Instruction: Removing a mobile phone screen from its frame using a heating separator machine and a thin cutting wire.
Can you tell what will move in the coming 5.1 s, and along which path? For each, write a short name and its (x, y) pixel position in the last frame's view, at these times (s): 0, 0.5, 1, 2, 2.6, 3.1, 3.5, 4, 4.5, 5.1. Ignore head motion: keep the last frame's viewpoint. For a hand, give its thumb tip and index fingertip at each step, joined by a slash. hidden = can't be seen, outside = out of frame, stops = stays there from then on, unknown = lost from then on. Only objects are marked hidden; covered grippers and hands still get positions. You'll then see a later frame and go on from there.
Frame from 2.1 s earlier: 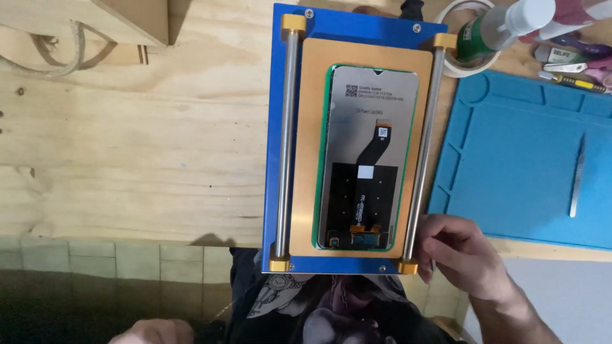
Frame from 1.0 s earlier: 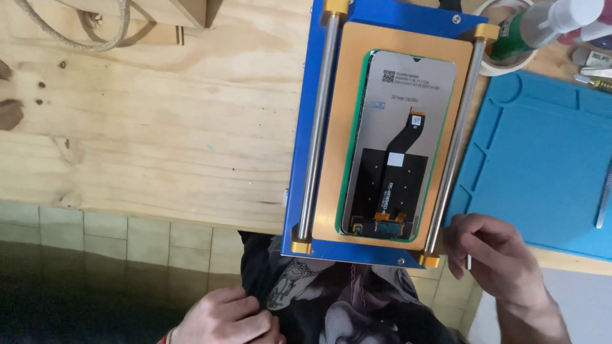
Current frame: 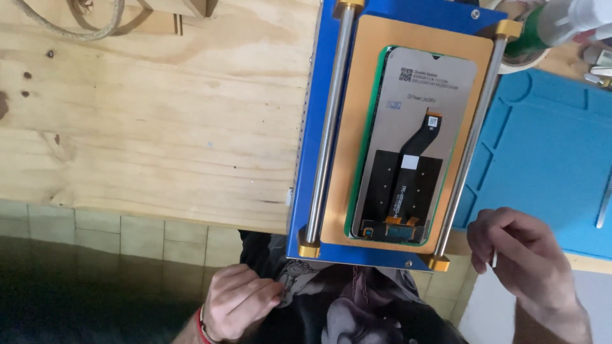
small metal rod (wire handle): (494, 259) (481, 251) (488, 247) (490, 238) (547, 238) (534, 239) (549, 242) (507, 238) (524, 238) (530, 225)
left hand: (282, 299)/(278, 288) (254, 295)/(255, 287) (267, 288)/(268, 275) (269, 278)/(268, 269) (259, 270)/(262, 263) (273, 268)/(272, 261) (282, 256)/(279, 253) (264, 256)/(265, 249) (268, 254)/(269, 253) (278, 272)/(276, 260)
right hand: (491, 229)/(486, 249) (474, 223)/(468, 242) (482, 222)/(475, 235) (484, 215)/(478, 228) (524, 206)/(534, 236) (510, 209)/(517, 235) (527, 212)/(530, 239) (487, 210)/(492, 236) (499, 208)/(505, 233) (506, 194)/(517, 221)

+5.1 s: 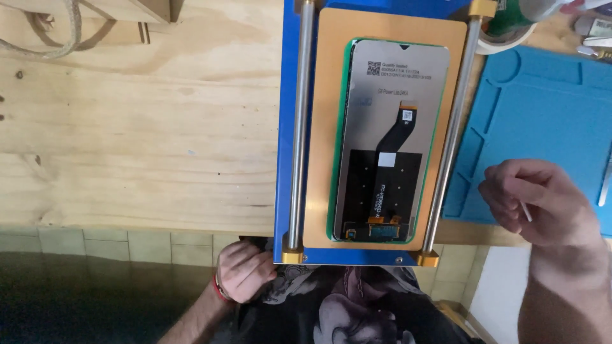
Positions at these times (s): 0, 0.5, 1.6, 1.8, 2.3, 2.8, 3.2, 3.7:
small metal rod (wire handle): (526, 211) (499, 234) (497, 231) (517, 216) (494, 230) (507, 232) (516, 226) (563, 231)
left hand: (275, 274)/(274, 262) (260, 253)/(258, 254) (258, 252)/(260, 249) (275, 267)/(270, 258) (251, 247)/(253, 246) (253, 245)/(257, 249) (261, 255)/(256, 253) (273, 283)/(274, 267)
right hand: (500, 181)/(513, 208) (473, 205)/(486, 230) (473, 202)/(482, 228) (497, 185)/(504, 211) (472, 202)/(479, 227) (484, 203)/(490, 230) (492, 194)/(501, 224) (568, 197)/(561, 215)

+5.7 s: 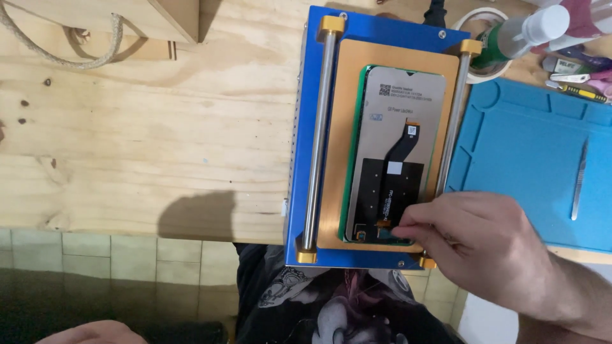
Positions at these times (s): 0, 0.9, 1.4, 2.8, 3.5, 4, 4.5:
small metal rod (wire handle): hidden hidden hidden (542, 264) (525, 242) (520, 236) (495, 222)
right hand: (403, 236)/(402, 223) (403, 236)/(406, 223) (404, 236)/(406, 223) (514, 254)/(509, 272) (496, 232)/(496, 253) (490, 227)/(489, 248) (467, 219)/(470, 238)

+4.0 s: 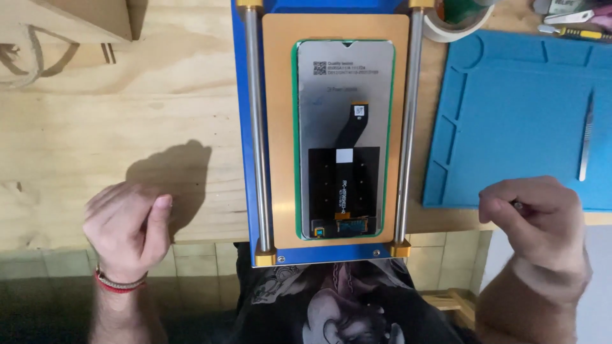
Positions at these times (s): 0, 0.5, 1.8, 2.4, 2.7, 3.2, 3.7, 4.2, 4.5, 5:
small metal rod (wire handle): (517, 204) (491, 191) (490, 185) (456, 175) (458, 174) (461, 171) (463, 169) (461, 155) (466, 125) (475, 152)
small spool of cutting wire: hidden hidden (146, 199) (149, 188) (146, 197) (117, 209) (133, 188) (148, 177) (181, 192) (150, 180)
left hand: (161, 195)/(168, 206) (158, 189)/(165, 213) (161, 167)/(170, 188) (161, 156)/(162, 192) (150, 161)/(166, 183) (104, 173)/(137, 186) (139, 153)/(158, 181) (162, 147)/(171, 175) (195, 159)/(206, 189) (154, 145)/(165, 184)
right hand: (484, 198)/(485, 220) (460, 191)/(465, 211) (453, 186)/(458, 200) (430, 179)/(436, 197) (479, 165)/(475, 188) (511, 181)/(503, 204) (437, 171)/(439, 185) (434, 156)/(434, 170) (441, 125)/(444, 146) (443, 154)/(443, 170)

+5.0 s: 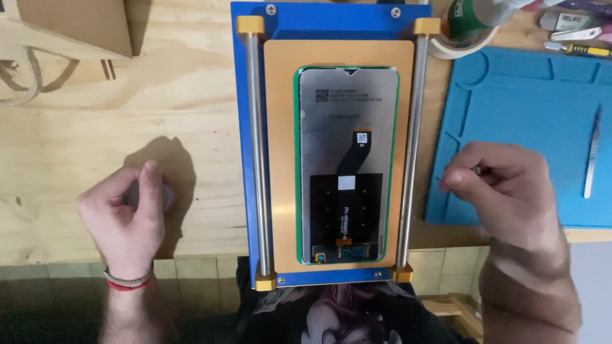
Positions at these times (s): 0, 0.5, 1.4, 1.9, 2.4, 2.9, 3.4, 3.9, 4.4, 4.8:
small metal rod (wire handle): (477, 170) (474, 140) (458, 158) hidden hidden hidden hidden hidden hidden hidden
small spool of cutting wire: (148, 196) (168, 197) (139, 159) (167, 162) (179, 168) (143, 157) (178, 165) (181, 173) (165, 176) (173, 155)
left hand: (152, 161)/(164, 199) (176, 165)/(189, 188) (140, 122)/(157, 161) (182, 128)/(199, 155) (188, 132)/(204, 159) (153, 122)/(167, 153) (195, 133)/(203, 166) (192, 135)/(203, 166) (178, 136)/(189, 169) (193, 114)/(179, 147)
right hand: (444, 171)/(444, 187) (445, 140)/(446, 159) (433, 166)/(439, 185) (458, 140)/(459, 161) (455, 131)/(457, 153) (427, 150)/(431, 167) (451, 117)/(453, 138) (467, 111)/(468, 135) (458, 105)/(460, 125) (461, 111)/(463, 135)

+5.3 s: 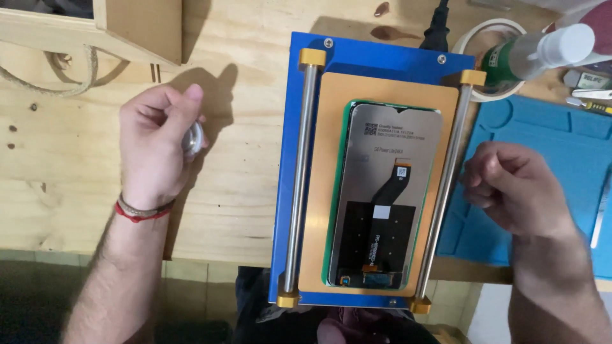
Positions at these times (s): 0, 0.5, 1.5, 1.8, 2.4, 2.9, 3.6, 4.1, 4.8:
small spool of cutting wire: (190, 138) (200, 133) (203, 132) (199, 124) (224, 133) (209, 117) (201, 111) (198, 99) (194, 104)
left hand: (198, 91)/(193, 128) (203, 90)/(205, 116) (203, 83)/(205, 120) (197, 75)/(203, 112) (226, 83)/(229, 117) (209, 68)/(217, 101) (198, 63)/(204, 97) (195, 52)/(203, 83) (188, 59)/(196, 92)
right hand: (488, 165)/(483, 186) (495, 151)/(488, 176) (498, 128)/(488, 156) (503, 131)/(493, 158) (506, 121)/(498, 148) (498, 132)/(490, 157) (495, 128)/(484, 155) stops

